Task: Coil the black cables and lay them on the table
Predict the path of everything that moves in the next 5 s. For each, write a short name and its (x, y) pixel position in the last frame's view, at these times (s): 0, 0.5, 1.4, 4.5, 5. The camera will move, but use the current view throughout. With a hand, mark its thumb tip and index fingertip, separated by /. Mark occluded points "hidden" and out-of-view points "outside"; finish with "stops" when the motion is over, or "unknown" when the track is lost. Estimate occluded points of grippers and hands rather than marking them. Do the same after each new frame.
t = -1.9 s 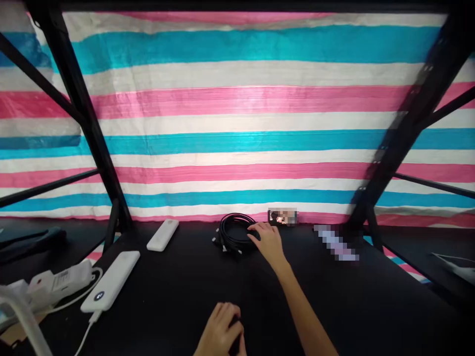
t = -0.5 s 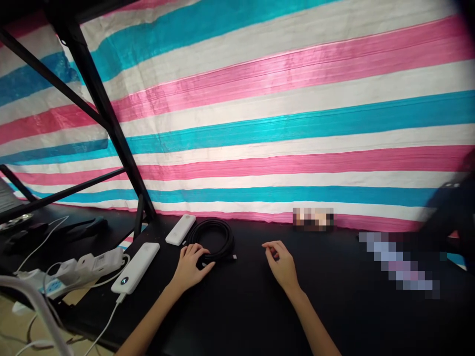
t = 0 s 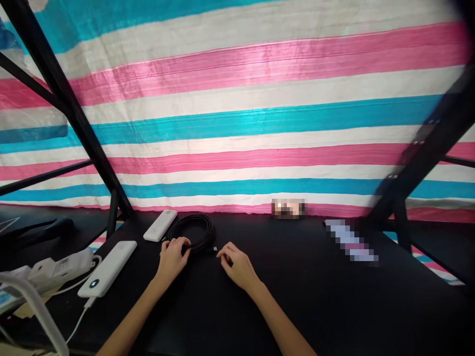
single black cable: hidden (168, 210) (207, 278) outside (247, 339)
left hand: (189, 247)/(192, 246) (159, 213)/(163, 216) unknown
right hand: (226, 257)/(218, 259) (223, 260)/(216, 262) (222, 247)/(216, 243) outside unknown

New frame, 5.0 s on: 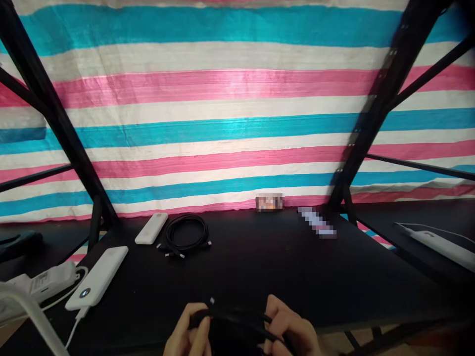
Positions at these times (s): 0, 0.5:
single black cable: (250, 297) (213, 282)

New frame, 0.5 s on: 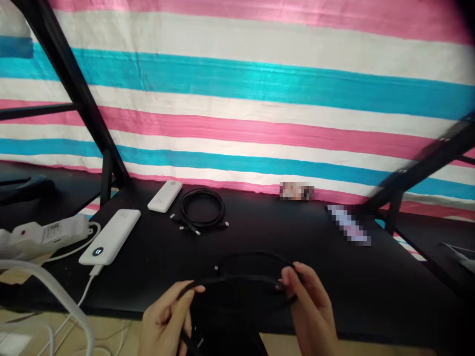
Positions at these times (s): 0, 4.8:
single black cable: (241, 281) (352, 351)
left hand: (189, 284)/(195, 289) (280, 334)/outside
right hand: (294, 275)/(294, 268) outside/(450, 332)

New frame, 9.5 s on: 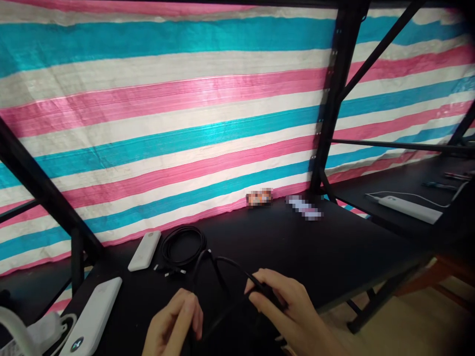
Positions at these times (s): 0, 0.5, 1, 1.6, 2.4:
single black cable: (225, 282) (257, 242) (250, 266) (238, 280) (239, 275)
right hand: (250, 290)/(248, 298) (319, 242)/(306, 248) (299, 245)/(280, 244) (243, 303)/(245, 307) (268, 249)/(261, 240)

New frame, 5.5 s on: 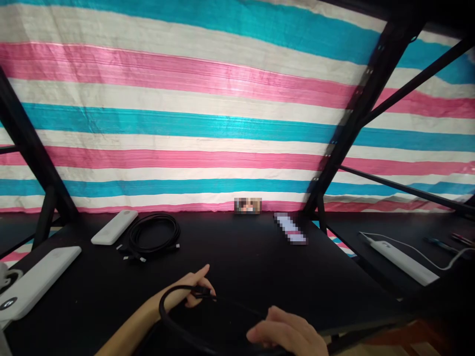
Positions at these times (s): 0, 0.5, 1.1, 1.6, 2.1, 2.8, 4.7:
single black cable: (212, 314) (231, 289) (234, 278) (219, 286) (217, 298) (218, 302) (209, 274)
left hand: (214, 265)/(213, 302) (205, 260)/(209, 271) (189, 322)/(225, 304) (208, 271)/(225, 257) (214, 275)/(231, 256) (175, 266)/(202, 258) (182, 241)/(181, 237)

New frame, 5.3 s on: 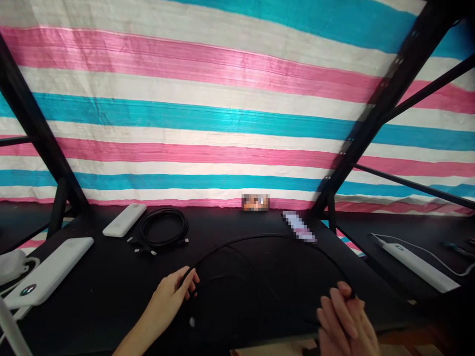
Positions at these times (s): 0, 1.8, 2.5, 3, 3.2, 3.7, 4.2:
single black cable: (256, 272) (218, 266) (212, 272) (205, 297) (200, 295) (184, 288) (169, 298)
left hand: (197, 269)/(199, 285) (170, 264)/(174, 249) (170, 243)/(163, 260) (151, 283)/(147, 291) unknown
right hand: (348, 292)/(333, 288) (276, 272)/(271, 263) (234, 309)/(224, 291) (245, 301)/(245, 284) (251, 288)/(249, 277) (248, 272)/(242, 267) (219, 278)/(210, 246)

